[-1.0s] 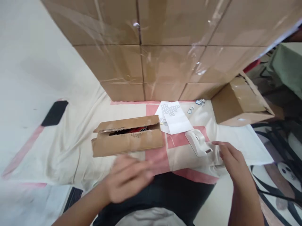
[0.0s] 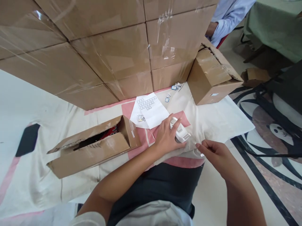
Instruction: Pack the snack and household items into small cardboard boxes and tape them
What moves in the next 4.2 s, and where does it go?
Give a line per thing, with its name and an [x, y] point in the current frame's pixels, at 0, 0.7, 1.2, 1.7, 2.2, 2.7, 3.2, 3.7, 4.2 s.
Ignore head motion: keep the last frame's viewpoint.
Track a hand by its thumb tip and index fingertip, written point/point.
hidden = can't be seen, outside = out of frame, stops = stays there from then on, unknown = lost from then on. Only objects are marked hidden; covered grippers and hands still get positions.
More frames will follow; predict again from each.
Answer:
small cardboard box with red contents: [93, 147] [93, 147] [93, 147] [93, 147] [93, 147] [93, 147] [97, 146] [85, 151] [84, 151]
strip of clear tape: [194, 144] [197, 152] [161, 177] [153, 188] [114, 172] [73, 155] [93, 138] [67, 152] [71, 150]
left hand: [185, 142]/[181, 119] [186, 142]/[181, 122] [145, 172]/[147, 167] [152, 187]/[151, 190] unknown
right hand: [195, 143]/[210, 154] [205, 155]/[210, 166] [177, 186]/[185, 196] [149, 202]/[158, 199] [154, 158]/[154, 158] [139, 169]/[136, 171] [122, 146]/[113, 131] [108, 152]/[105, 141] [82, 136]/[83, 128]

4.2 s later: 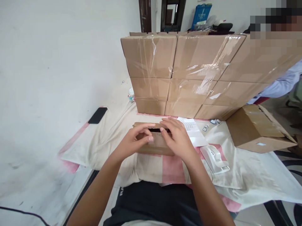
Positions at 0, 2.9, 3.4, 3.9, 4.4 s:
white sheet of label stickers: [193, 131] [193, 131] [193, 131] [190, 130] [194, 124]
left hand: [153, 137]/[155, 126] [130, 136]/[130, 124] [150, 145]/[151, 127] [156, 143]/[161, 139] [192, 137]/[189, 125]
right hand: [161, 129]/[158, 124] [199, 146]/[201, 134] [207, 145]/[205, 142] [193, 130]/[195, 125] [200, 133]/[196, 125]

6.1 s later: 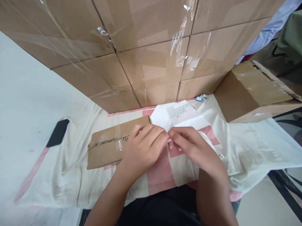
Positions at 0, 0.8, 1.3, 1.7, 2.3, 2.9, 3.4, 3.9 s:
small cardboard box with red contents: [120, 142] [125, 140] [126, 145] [127, 145] [130, 145] [135, 144] [139, 142] [140, 141]
small white label sticker: [169, 134] [164, 132] [154, 145] [154, 146] [154, 149] [154, 152] stops
left hand: [165, 135]/[166, 138] [147, 138]/[140, 120] [141, 146]/[140, 126] [143, 149]/[141, 127] [143, 151]/[144, 127] [144, 151]/[146, 128] stops
right hand: [172, 132]/[176, 145] [166, 133]/[166, 140] [162, 144]/[159, 149] [160, 143]/[158, 149] [161, 147]/[158, 152] [160, 151]/[158, 155] [161, 151]/[158, 155] [160, 151]/[159, 157]

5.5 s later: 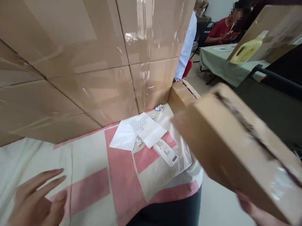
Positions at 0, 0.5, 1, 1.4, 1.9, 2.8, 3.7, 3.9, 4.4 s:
small cardboard box with notched flaps: hidden hidden outside outside outside hidden [63, 225] [68, 218] [72, 212]
pink and white wipes pack: hidden hidden outside outside outside hidden [64, 219] [66, 218] [64, 212]

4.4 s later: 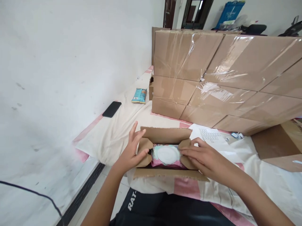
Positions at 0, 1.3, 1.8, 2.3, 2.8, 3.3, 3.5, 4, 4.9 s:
small cardboard box with notched flaps: [168, 155] [158, 156] [158, 156] [158, 156] [158, 156] [158, 156] [158, 156] [162, 151] [162, 151]
strip of clear tape: hidden hidden hidden [258, 207] [247, 202] outside [228, 215] [168, 156] [164, 144]
right hand: [190, 156]/[181, 157] [260, 186]/[252, 186] [244, 181]/[255, 195] [258, 206]/outside [242, 202]/outside outside [227, 216]/outside [182, 158]/[177, 141] [179, 157]/[174, 143]

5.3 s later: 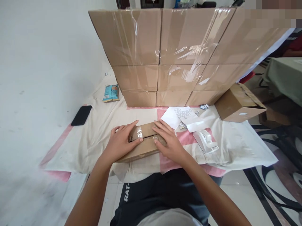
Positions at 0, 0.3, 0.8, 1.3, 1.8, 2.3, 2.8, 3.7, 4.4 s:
white sheet of label stickers: [192, 119] [192, 119] [190, 119] [190, 120] [195, 132] [200, 164] [198, 175] [191, 141] [193, 121]
strip of clear tape: [140, 133] [122, 148] [122, 148] [122, 148] [122, 148] [122, 148] [122, 148] [122, 148] hidden
small white label sticker: hidden hidden hidden hidden hidden hidden hidden [180, 132] [176, 141]
left hand: [142, 137]/[138, 122] [140, 136]/[139, 122] [141, 136]/[139, 122] [140, 136]/[138, 123] [192, 143]/[190, 123] [206, 146]/[212, 136] [196, 145]/[206, 139] [179, 133]/[181, 134] [145, 139]/[144, 126]
right hand: [155, 141]/[151, 127] [164, 154]/[166, 123] [194, 116]/[192, 113] [194, 115]/[195, 116] [203, 144]/[201, 141] [207, 152]/[197, 151] [207, 158]/[200, 163] [201, 128]/[201, 135] [177, 140]/[176, 144]

